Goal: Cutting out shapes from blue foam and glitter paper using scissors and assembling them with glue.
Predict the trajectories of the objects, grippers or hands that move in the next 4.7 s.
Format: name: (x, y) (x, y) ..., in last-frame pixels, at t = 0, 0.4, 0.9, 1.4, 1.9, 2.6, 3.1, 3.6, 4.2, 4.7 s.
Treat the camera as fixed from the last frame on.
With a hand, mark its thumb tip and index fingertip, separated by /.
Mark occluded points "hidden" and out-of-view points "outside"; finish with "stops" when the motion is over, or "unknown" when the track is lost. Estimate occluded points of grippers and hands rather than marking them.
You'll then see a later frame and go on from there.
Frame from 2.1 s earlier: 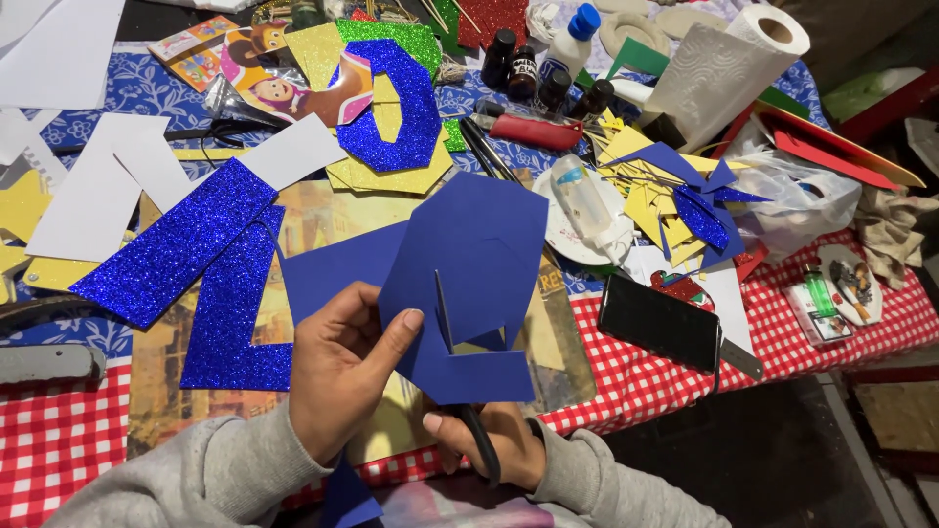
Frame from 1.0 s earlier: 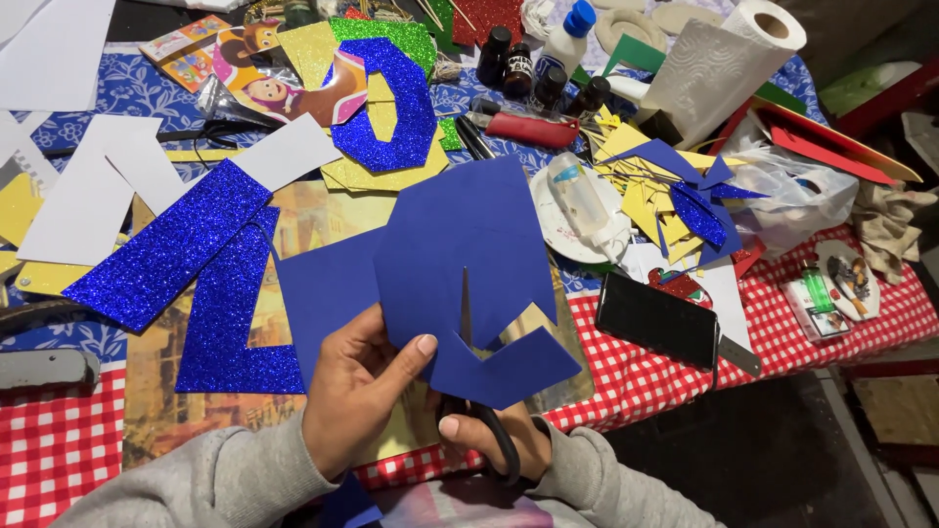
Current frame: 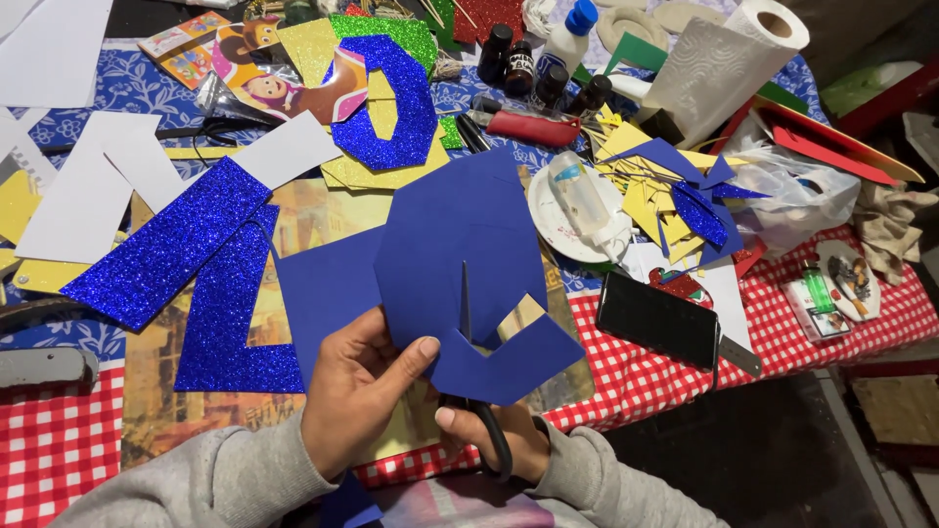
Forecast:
blue foam letter C: (462, 264) (462, 260) (443, 260) (438, 278) (437, 278) (410, 301) (419, 312) (421, 327) (440, 325) (450, 344)
black-handled scissors: (472, 396) (473, 395) (465, 395) (471, 415) (469, 415) (469, 427) (447, 384) (447, 379) (488, 436) (481, 427)
left hand: (431, 347)/(437, 333) (431, 349)/(436, 331) (416, 335)/(426, 311) (399, 317)/(413, 291) (400, 318)/(416, 297) (377, 292)/(386, 267) (384, 301)/(396, 273) (398, 311)/(408, 289) (414, 334)/(425, 316) (424, 340)/(435, 335)
right hand: (446, 412)/(439, 410) (442, 411)/(444, 414) (442, 416)/(437, 390) (437, 423)/(433, 410) (441, 423)/(434, 413) (444, 440)/(433, 426) (441, 442)/(437, 446) (472, 386)/(413, 406) (441, 427)/(430, 419) (438, 421)/(424, 417)

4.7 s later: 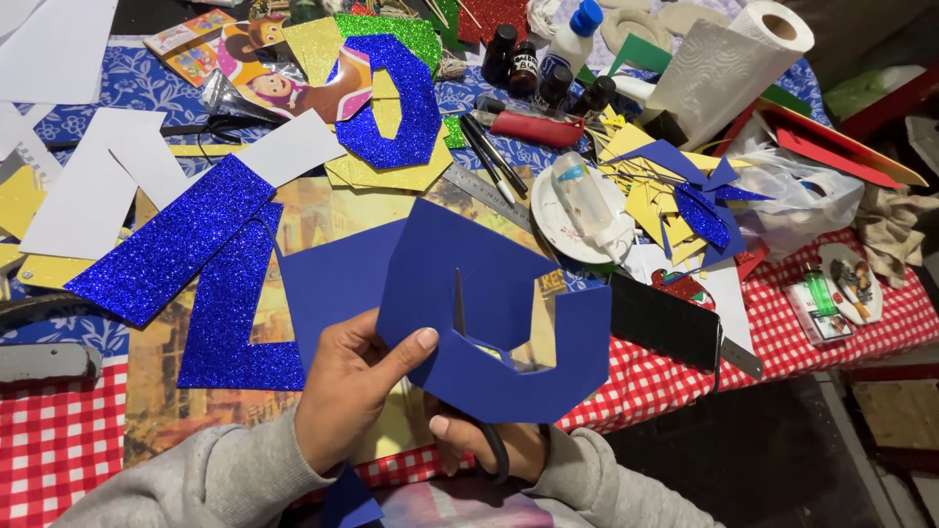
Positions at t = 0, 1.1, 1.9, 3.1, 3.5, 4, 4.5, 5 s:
blue foam letter C: (455, 345) (461, 349) (442, 359) (453, 376) (479, 377) (475, 375) (480, 372) (474, 367)
black-handled scissors: (484, 428) (467, 418) (462, 422) (482, 437) (490, 439) (491, 440) (478, 428) (474, 425)
left hand: (429, 340)/(439, 335) (432, 342)/(442, 334) (401, 308)/(406, 294) (421, 332)/(428, 309) (431, 346)/(439, 327) (432, 347)/(441, 333) stops
right hand: (441, 422)/(427, 417) (433, 418)/(430, 420) (430, 432)/(425, 431) (448, 439)/(449, 451) (441, 419)/(425, 420) (447, 427)/(438, 431) (441, 421)/(432, 408) (431, 409)/(432, 427)

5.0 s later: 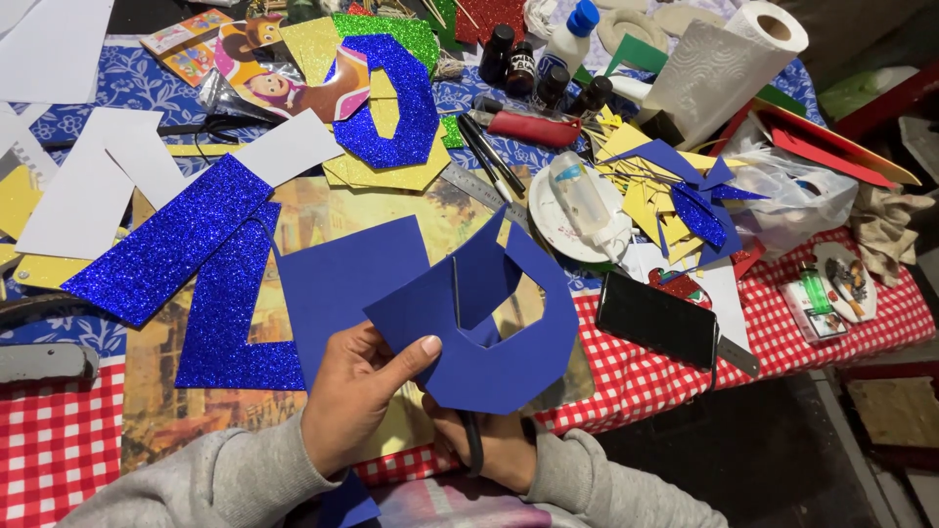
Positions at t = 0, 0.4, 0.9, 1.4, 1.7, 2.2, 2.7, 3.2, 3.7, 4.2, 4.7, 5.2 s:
blue foam letter C: (469, 367) (469, 369) (413, 349) (380, 382) (376, 390) (367, 391) (365, 393) (364, 393) (367, 394) (370, 405) (384, 376) (366, 396)
black-handled scissors: (471, 425) (475, 430) (490, 434) (540, 397) (519, 398) (498, 377) (493, 379) (490, 378) (486, 379) (483, 380) (490, 379) (500, 388)
left hand: (432, 348)/(443, 335) (436, 350)/(448, 336) (378, 295)/(381, 265) (386, 330)/(410, 302) (386, 340)/(409, 324) (386, 338)/(398, 340) (384, 337)/(393, 342) (383, 339)/(394, 345) (387, 343)/(396, 350) (391, 350)/(400, 360) (402, 337)/(412, 329) (413, 342)/(411, 352)
right hand: (427, 410)/(429, 428) (435, 400)/(428, 409) (460, 458)/(480, 452) (570, 452)/(536, 453) (551, 441)/(524, 461) (517, 428)/(494, 421) (511, 423)/(494, 423) (508, 426)/(492, 421) (502, 427)/(488, 422) (485, 428)/(482, 420) (503, 432)/(490, 429) (523, 445)/(481, 420)

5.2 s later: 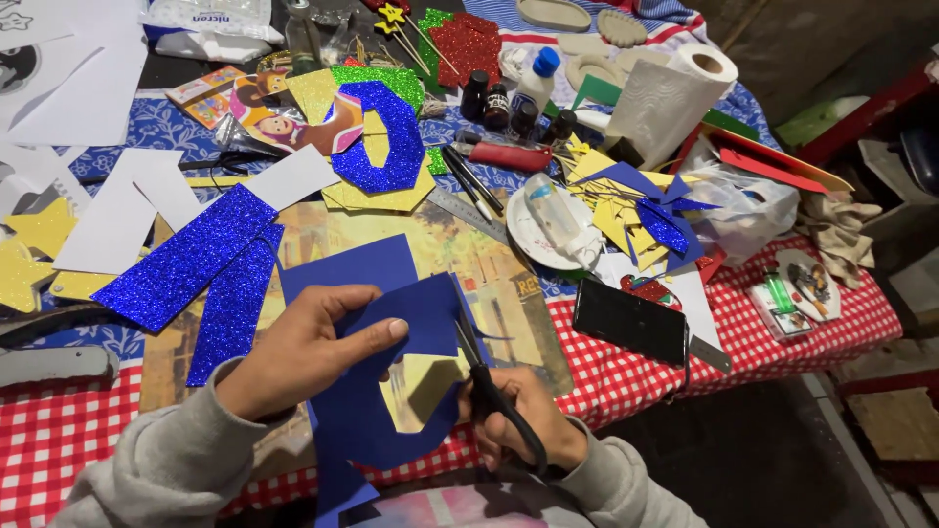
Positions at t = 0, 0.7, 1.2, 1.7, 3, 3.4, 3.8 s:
blue foam letter C: (359, 381) (307, 389) (375, 393) (372, 389) (320, 417) (319, 420) (325, 425)
black-handled scissors: (481, 378) (482, 377) (482, 340) (473, 334) (478, 374) stops
left hand: (400, 332)/(400, 345) (409, 318)/(400, 310) (427, 311)/(409, 316) (420, 306)/(414, 308) (401, 345)/(394, 338) (402, 346)/(396, 340) (405, 351)/(404, 343)
right hand: (500, 422)/(467, 413) (518, 413)/(469, 403) (488, 375)/(456, 372) (479, 362)/(454, 373) (494, 405)/(483, 406) (488, 407)/(484, 408) (486, 414)/(485, 408)

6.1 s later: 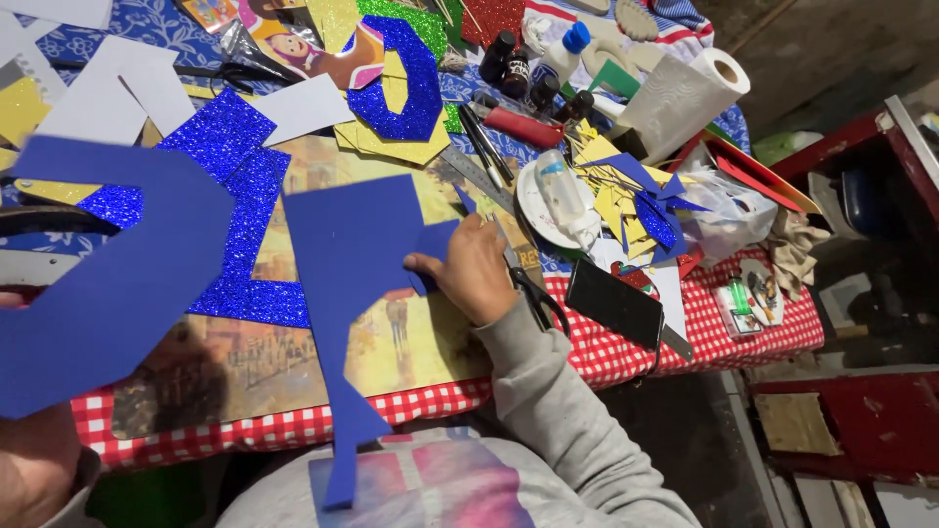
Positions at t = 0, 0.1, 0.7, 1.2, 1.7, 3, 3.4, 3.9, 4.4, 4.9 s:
blue foam letter C: hidden hidden hidden (396, 276) (324, 226) (484, 269) (469, 260) (453, 289) stops
blue foam sheet with cut-out edge: (355, 257) (350, 263) (784, 64) (757, 155) hidden (734, 164) stops
white paper rectangle: (100, 100) (100, 100) (100, 100) (100, 100) (100, 100) outside (279, 147) (288, 218) stops
cartoon-printed paper letter C with white back: (311, 53) (311, 53) (311, 53) (311, 53) (311, 53) (311, 53) (311, 53) (311, 53) (333, 54) (356, 73)
blue glitter letter O: (398, 81) (398, 81) (398, 81) (398, 81) (398, 81) (398, 81) (398, 81) (398, 81) (402, 62) (401, 72)
right hand: (413, 259)/(472, 235) (416, 269)/(474, 232) (744, 188)/(773, 148) (785, 197)/(785, 172) (733, 191)/(739, 163) (527, 311)/(519, 274) (502, 311)/(497, 288) (501, 322)/(509, 301) (478, 328)/(481, 306) (479, 329)/(479, 308)

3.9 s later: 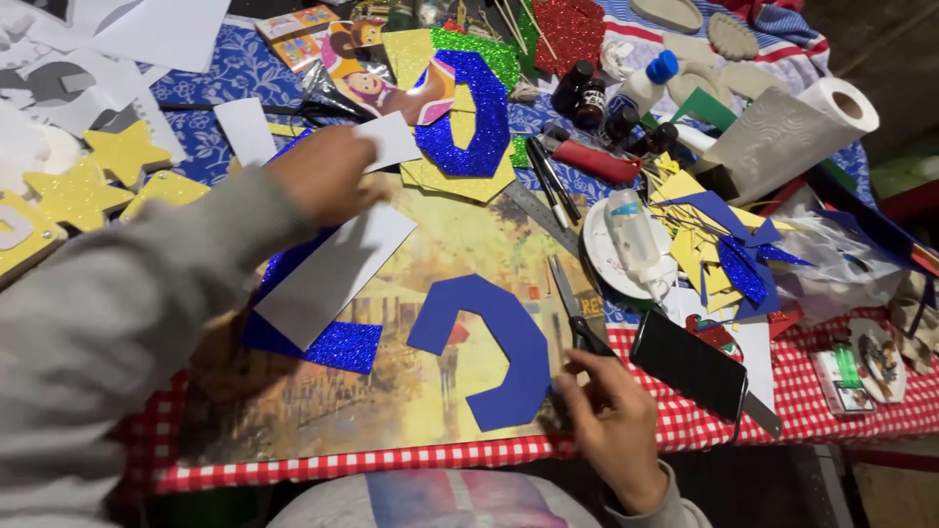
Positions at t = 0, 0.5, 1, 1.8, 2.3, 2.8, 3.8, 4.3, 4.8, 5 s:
blue foam letter C: (514, 330) (514, 330) (514, 330) (514, 330) (502, 319) (493, 345) stops
cartoon-printed paper letter C with white back: (384, 88) (401, 84) (423, 100) (399, 263) (333, 181) (344, 206) (399, 246) (500, 350) (487, 336) (492, 343)
left hand: (386, 201)/(364, 171) (423, 174)/(435, 149) (400, 120)/(412, 95) (382, 296)/(410, 290) (339, 243)/(346, 246) (373, 296)/(374, 279) (317, 265)/(273, 231) (410, 396)/(401, 377) (474, 486)/(451, 475) (443, 432)/(443, 388)
right hand: (562, 375)/(571, 352) (537, 380)/(540, 356) (537, 382)/(539, 358) (542, 355)/(535, 322) (493, 362)/(534, 303) (626, 233)/(674, 211) (522, 273)/(506, 248) (538, 221)/(494, 256) (462, 256)/(459, 248) (459, 261)/(457, 251)

